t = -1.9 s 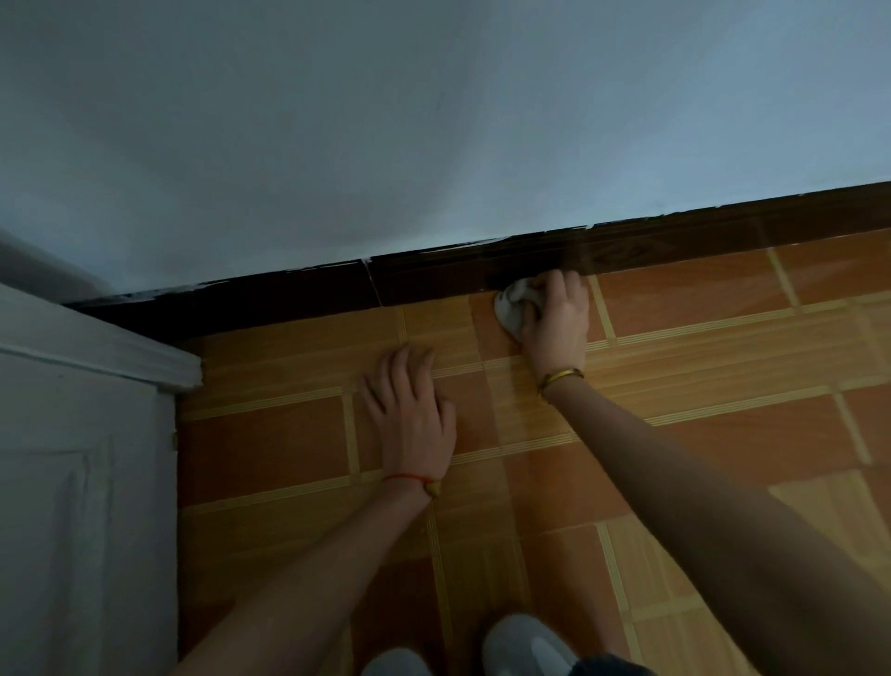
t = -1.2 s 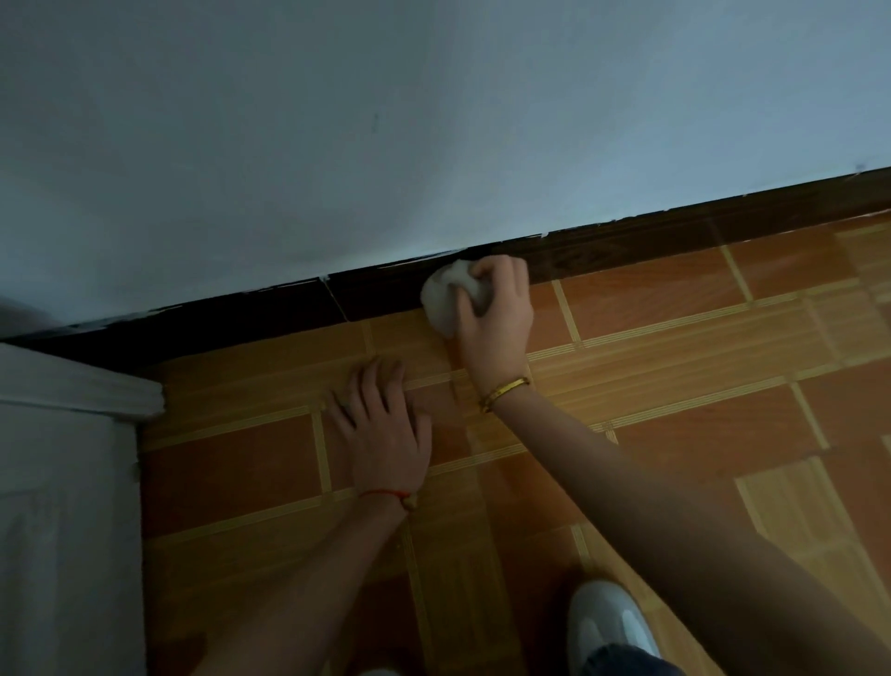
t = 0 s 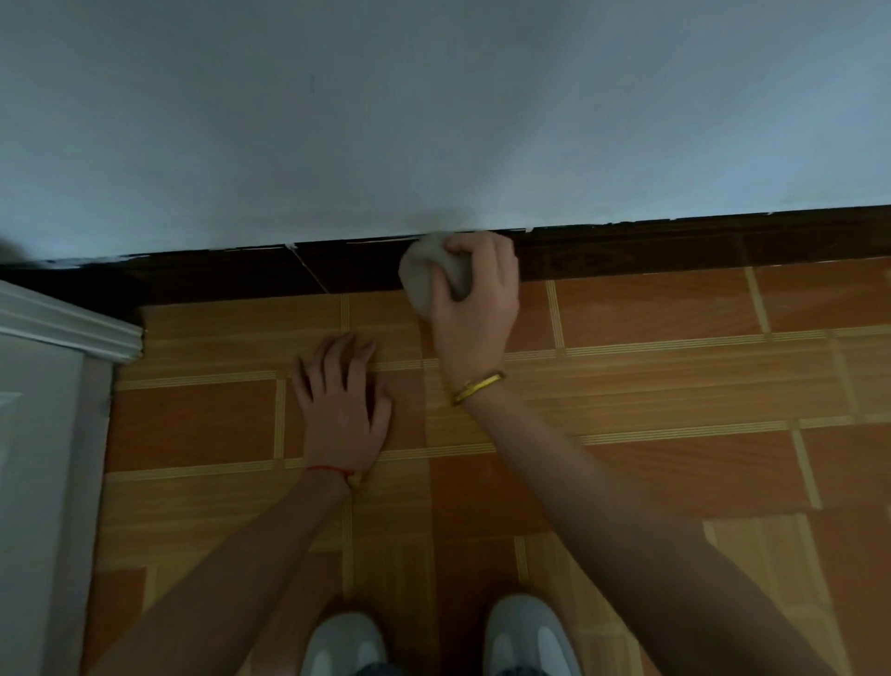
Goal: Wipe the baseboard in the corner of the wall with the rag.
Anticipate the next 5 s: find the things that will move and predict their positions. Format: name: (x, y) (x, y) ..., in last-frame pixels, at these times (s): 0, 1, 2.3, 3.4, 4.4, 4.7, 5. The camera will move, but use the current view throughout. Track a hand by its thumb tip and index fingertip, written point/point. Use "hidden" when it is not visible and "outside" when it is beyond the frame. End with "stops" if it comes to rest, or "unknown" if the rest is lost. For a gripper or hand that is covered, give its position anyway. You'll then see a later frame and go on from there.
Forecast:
gray rag: (432, 272) (530, 300) (565, 278) (534, 270) (545, 290) (552, 298) (592, 292)
left hand: (379, 383)/(367, 347) (389, 378)/(376, 348) (447, 360)/(436, 324) stops
right hand: (450, 270)/(457, 249) (546, 309)/(553, 286) (581, 276)/(594, 264) (557, 267)/(569, 250) (548, 301)/(558, 281) (570, 306)/(571, 284) (609, 303)/(616, 282)

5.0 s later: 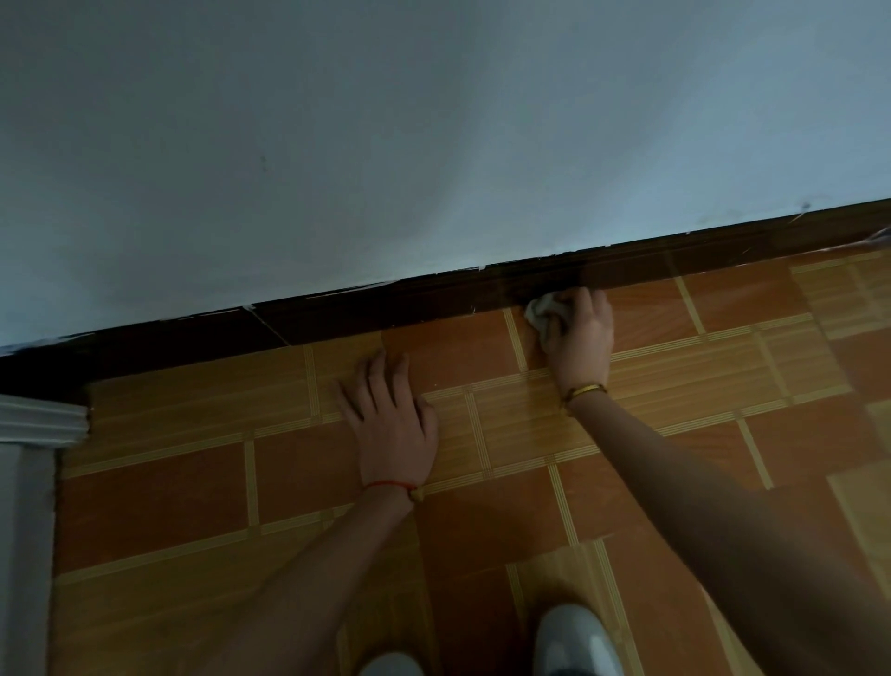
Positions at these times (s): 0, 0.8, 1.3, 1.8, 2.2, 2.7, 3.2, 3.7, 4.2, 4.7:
gray rag: (546, 314) (540, 322) (577, 316) (569, 314) (509, 307) (507, 308) (572, 283) (639, 272) (619, 286) (544, 314)
left hand: (416, 400)/(399, 364) (419, 398)/(400, 365) (457, 393)/(436, 356) (484, 392)/(463, 360) stops
right hand: (562, 322)/(566, 303) (552, 329)/(551, 308) (596, 319)/(596, 297) (583, 314)/(587, 295) (525, 303)/(527, 286) (523, 304)/(523, 289) (585, 283)/(593, 264) (655, 264)/(669, 252) (637, 281)/(649, 266) (549, 325)/(553, 306)

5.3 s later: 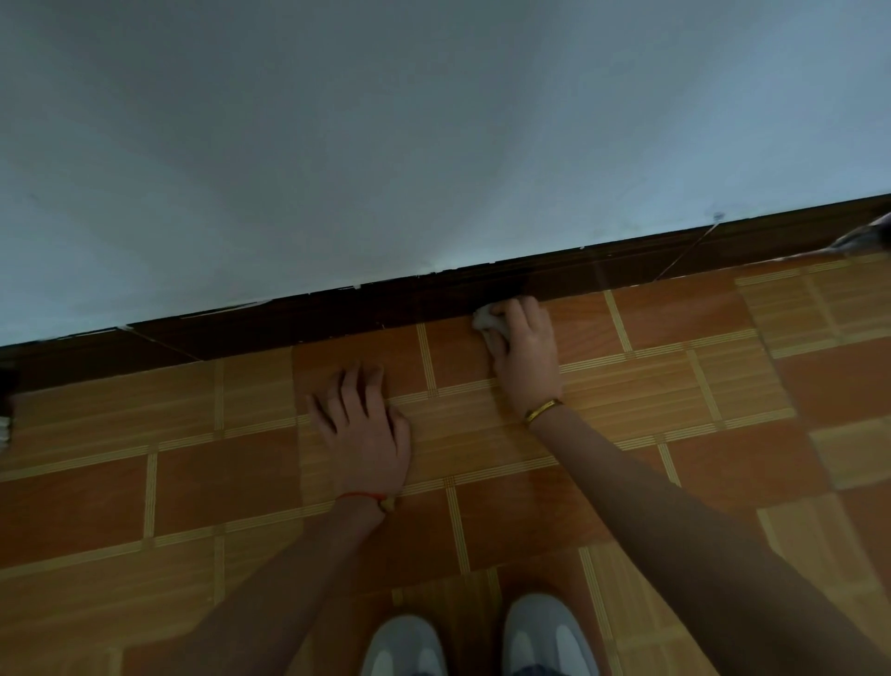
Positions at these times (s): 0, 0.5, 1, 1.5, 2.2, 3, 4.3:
gray rag: (489, 325) (551, 311) (587, 294) (511, 293) (571, 287) (648, 270) (536, 316)
left hand: (391, 411)/(375, 373) (391, 411)/(375, 373) (443, 384)/(430, 347) (447, 384)/(432, 348) (445, 383)/(428, 348) (459, 387)/(440, 356) (476, 387)/(462, 351)
right hand: (495, 333)/(497, 315) (559, 323)/(563, 301) (602, 294)/(616, 279) (525, 287)/(534, 269) (586, 282)/(595, 266) (658, 269)/(671, 251) (543, 328)/(542, 306)

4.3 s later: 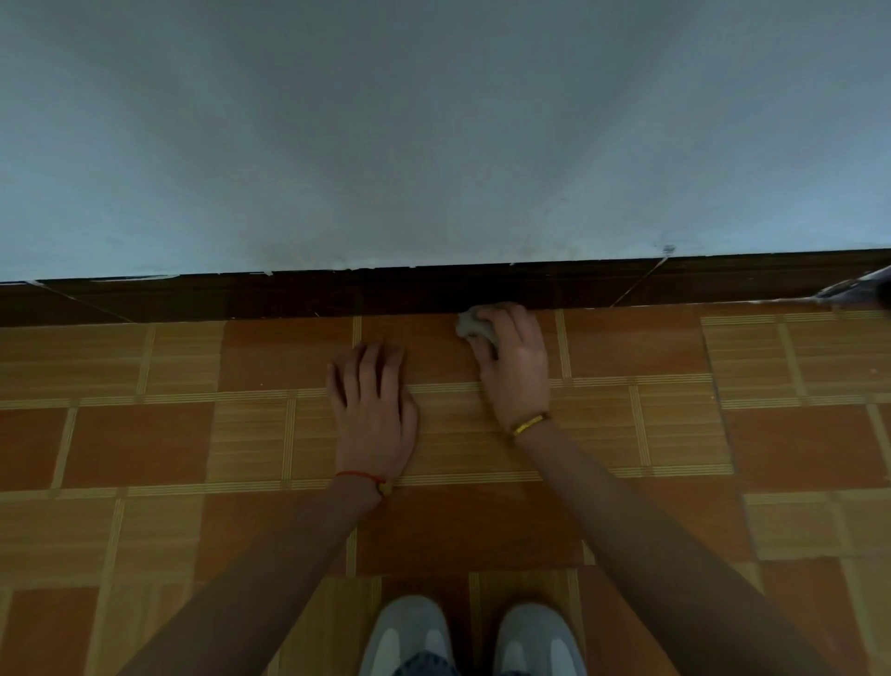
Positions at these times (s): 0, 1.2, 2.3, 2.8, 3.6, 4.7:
gray rag: (475, 326) (582, 322) (545, 301) (575, 302) (615, 310) (619, 325)
left hand: (402, 391)/(396, 351) (403, 392)/(394, 351) (423, 385)/(420, 345) (480, 379)/(473, 339) (480, 382)/(473, 340) (517, 371)/(520, 334)
right hand: (480, 340)/(481, 317) (582, 329)/(593, 311) (562, 296)/(568, 281) (590, 303)/(598, 283) (634, 315)/(643, 293) (624, 337)/(634, 315)

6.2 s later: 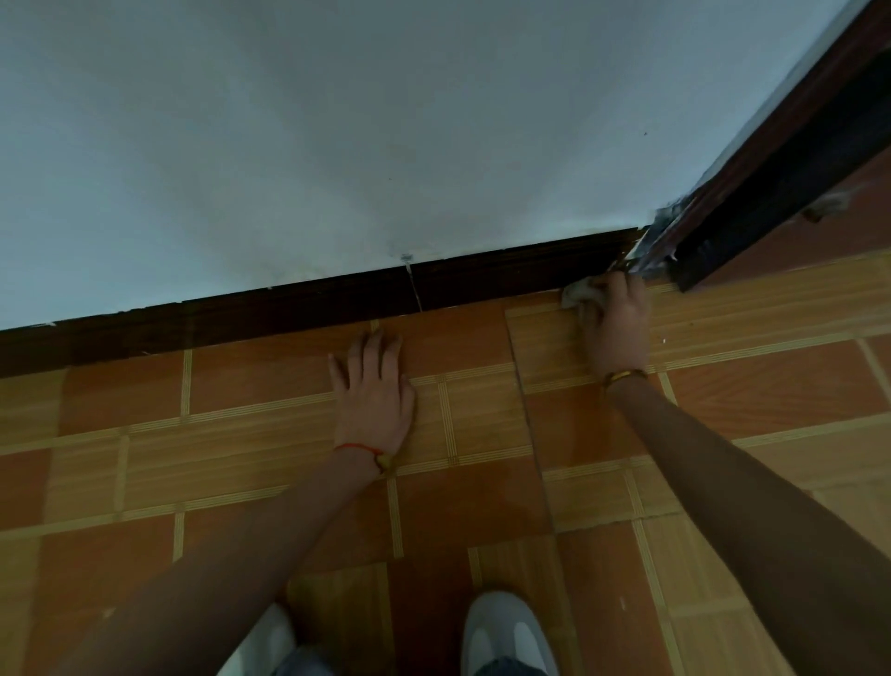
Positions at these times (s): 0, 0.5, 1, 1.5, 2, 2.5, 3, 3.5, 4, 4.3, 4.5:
gray rag: (583, 295) (491, 309) (517, 278) (457, 290) (452, 291) (570, 263) (626, 260) (601, 284) (555, 278) (525, 269) (452, 285)
left hand: (403, 376)/(395, 345) (424, 378)/(417, 344) (423, 380)/(417, 342) (423, 377)/(417, 341) (424, 380)/(417, 342) (424, 380)/(417, 343) (423, 381)/(417, 342) (424, 381)/(417, 342) (424, 382)/(417, 343) (424, 379)/(417, 341) (404, 385)/(399, 350)
right hand: (593, 306)/(597, 283) (496, 314)/(504, 294) (521, 279)/(537, 264) (464, 294)/(469, 274) (460, 296)/(465, 275) (571, 264)/(591, 248) (630, 271)/(648, 251) (609, 297)/(626, 273) (561, 286)/(575, 270) (524, 274)/(540, 259) (454, 291)/(464, 273)

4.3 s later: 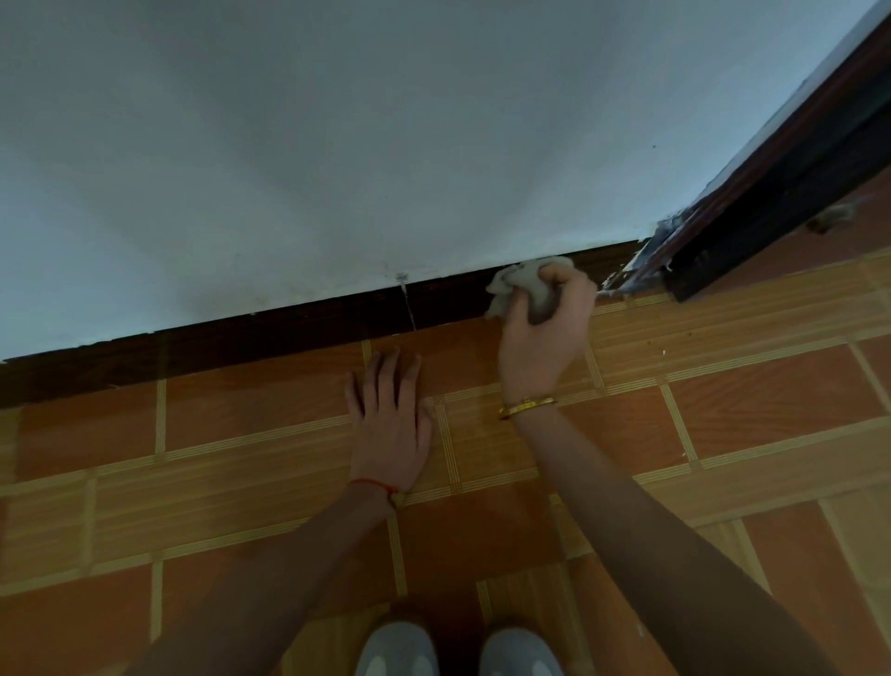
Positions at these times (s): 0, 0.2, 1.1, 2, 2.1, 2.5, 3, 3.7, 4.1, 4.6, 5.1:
gray rag: (526, 286) (451, 304) (505, 306) (598, 305) (569, 308) (513, 325) (421, 339) (454, 344) (379, 356) (382, 359) (338, 343)
left hand: (421, 401)/(412, 361) (400, 409)/(393, 372) (346, 435)/(338, 398) (383, 421)/(379, 380) (382, 420)/(378, 379) (358, 419)/(354, 377) (300, 435)/(293, 398) (278, 437)/(273, 396) stops
right hand: (525, 290)/(542, 275) (452, 310)/(463, 292) (495, 315)/(510, 297) (607, 319)/(615, 293) (572, 320)/(584, 299) (525, 336)/(530, 316) (421, 353)/(429, 332) (479, 355)/(473, 325) (389, 378)/(390, 351) (406, 373)/(395, 339) (353, 342)/(357, 321)

